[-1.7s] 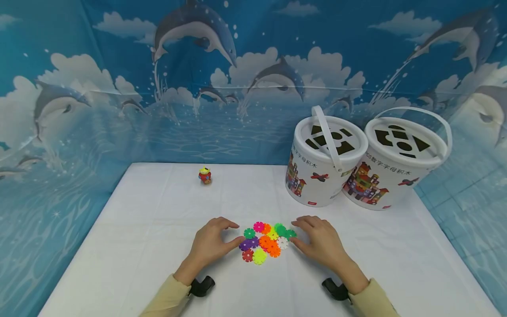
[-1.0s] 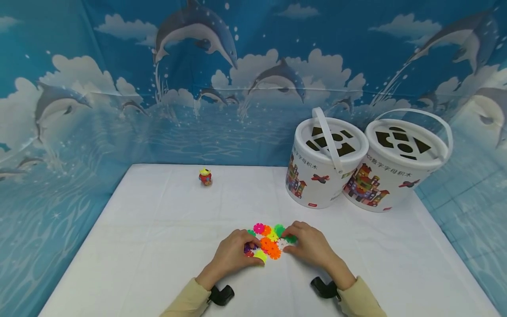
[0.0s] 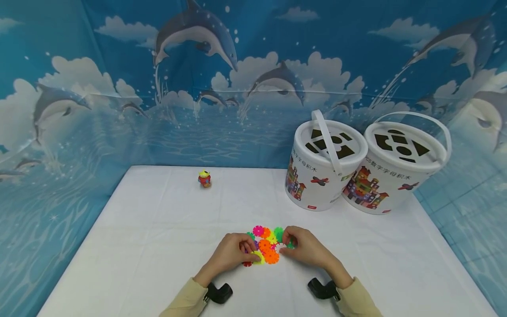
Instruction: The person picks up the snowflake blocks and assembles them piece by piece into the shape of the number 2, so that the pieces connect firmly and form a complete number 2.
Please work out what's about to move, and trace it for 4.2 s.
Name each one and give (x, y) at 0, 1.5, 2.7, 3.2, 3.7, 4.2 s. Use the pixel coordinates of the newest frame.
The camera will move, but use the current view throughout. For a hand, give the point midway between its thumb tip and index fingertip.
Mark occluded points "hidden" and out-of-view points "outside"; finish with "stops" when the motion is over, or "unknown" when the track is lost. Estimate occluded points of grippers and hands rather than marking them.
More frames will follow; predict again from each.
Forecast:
yellow snowflake block: (258, 257) (259, 239) (257, 243) (259, 239) (252, 232) (251, 230)
white snowflake block: (281, 247) (272, 236) (268, 243) (269, 238) (263, 231) (261, 228)
left hand: (265, 257) (264, 238) (263, 240) (265, 239) (258, 232) (257, 229)
right hand: (290, 248) (282, 239) (278, 247) (278, 244) (284, 236) (293, 242)

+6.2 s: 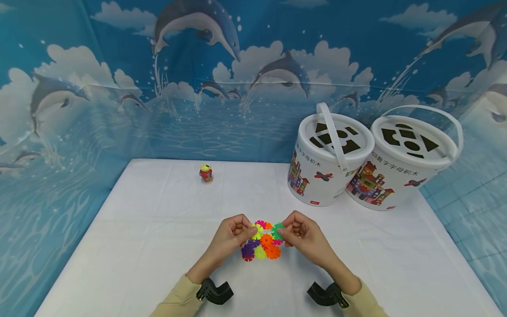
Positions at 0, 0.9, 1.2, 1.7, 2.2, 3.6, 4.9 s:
yellow snowflake block: (257, 232) (257, 233) (257, 231) (248, 226) (245, 223) (243, 222) (240, 222)
white snowflake block: (267, 232) (267, 233) (267, 231) (257, 224) (254, 221) stops
green snowflake block: (278, 232) (276, 234) (275, 231) (266, 225) (264, 221) (261, 216) (258, 217)
orange snowflake block: (272, 251) (272, 251) (272, 251) (272, 251) (271, 251) (276, 247) (282, 223)
left hand: (262, 231) (262, 232) (262, 231) (254, 225) (251, 223) (252, 213) (258, 221)
right hand: (288, 230) (287, 232) (286, 229) (291, 220) (282, 247) (285, 251) (289, 227)

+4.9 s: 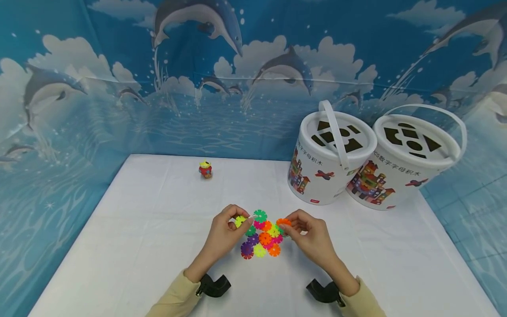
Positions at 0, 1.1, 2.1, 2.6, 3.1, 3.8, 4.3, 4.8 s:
yellow snowflake block: (240, 221) (244, 230) (245, 233) (242, 229) (237, 224) stops
white snowflake block: (251, 217) (257, 225) (258, 228) (254, 224) (248, 219) stops
green snowflake block: (260, 216) (266, 224) (266, 226) (263, 222) (257, 217) stops
orange snowflake block: (284, 222) (277, 226) (276, 228) (274, 225) (268, 219) stops
left hand: (258, 220) (266, 229) (267, 234) (264, 228) (258, 223) stops
right hand: (289, 226) (284, 232) (283, 235) (281, 230) (295, 223) (292, 233) (293, 236) (293, 224)

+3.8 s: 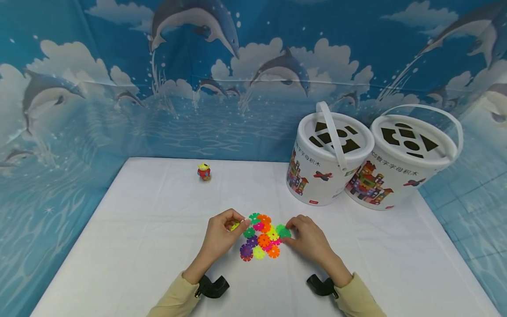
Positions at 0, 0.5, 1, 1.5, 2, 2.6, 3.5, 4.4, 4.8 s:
yellow snowflake block: (235, 226) (234, 226) (235, 226) (235, 226) (236, 227) (240, 229) (241, 258) stops
green snowflake block: (255, 218) (254, 218) (254, 218) (255, 219) (258, 220) (259, 222) hidden (253, 234) (255, 236)
orange snowflake block: (265, 219) (263, 218) (263, 219) (265, 222) (267, 225) (267, 227) (264, 240) stops
green snowflake block: (285, 232) (282, 232) (283, 229) (284, 225) (281, 228) (278, 231) (274, 240) (272, 243) (272, 245)
left hand: (255, 224) (255, 223) (255, 223) (255, 224) (258, 226) (261, 226) (267, 243) (265, 245) (267, 248)
right hand: (291, 235) (292, 238) (292, 225) (294, 221) (290, 224) (286, 227) (281, 235) (279, 240) (279, 242)

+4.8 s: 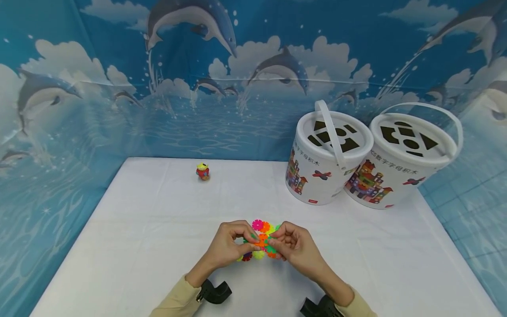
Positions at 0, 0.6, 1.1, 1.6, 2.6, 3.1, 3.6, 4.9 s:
yellow snowflake block: (240, 257) (242, 235) (244, 219) (251, 204) (250, 201) (250, 198) (251, 193) (255, 196)
white snowflake block: hidden hidden (254, 217) (262, 202) (260, 200) (260, 198) (263, 195) (266, 196)
green snowflake block: (253, 236) (259, 224) (264, 215) (271, 202) (271, 200) (270, 198) (273, 196) (275, 200)
orange snowflake block: (262, 240) (261, 240) (273, 220) (279, 208) (279, 206) (279, 205) (281, 205) (285, 206)
green snowflake block: (271, 245) (270, 242) (280, 227) (286, 216) (287, 214) (286, 214) (286, 214) (293, 216)
purple snowflake block: (247, 254) (247, 254) (247, 254) (247, 250) (245, 244) (252, 237) (267, 234) (263, 230)
left hand: (265, 248) (268, 244) (245, 210) (256, 248) (253, 246) (262, 239) (274, 238) (269, 236)
right hand: (278, 242) (277, 241) (289, 223) (298, 212) (297, 211) (297, 210) (298, 210) (305, 209)

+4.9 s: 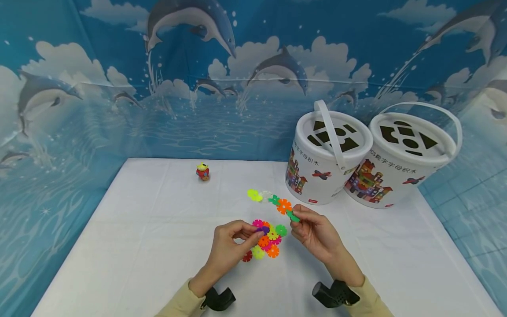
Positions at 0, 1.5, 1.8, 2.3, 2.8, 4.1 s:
white snowflake block: (266, 195) (255, 198) (260, 196) stops
green snowflake block: (275, 200) (264, 203) (269, 202) (268, 204) (269, 204) (270, 197)
orange snowflake block: (284, 206) (268, 213) (271, 213) (271, 215) (271, 214) (278, 205)
green snowflake block: (293, 216) (271, 223) (272, 224) (272, 226) (272, 225) (283, 215)
purple snowflake block: (263, 230) (265, 233) (265, 234) (266, 236) (266, 234) (285, 226)
left hand: (269, 236) (270, 238) (271, 240) (272, 244) (272, 242) (258, 256)
right hand: (304, 209) (282, 222) (283, 226) (284, 231) (283, 230) (296, 215)

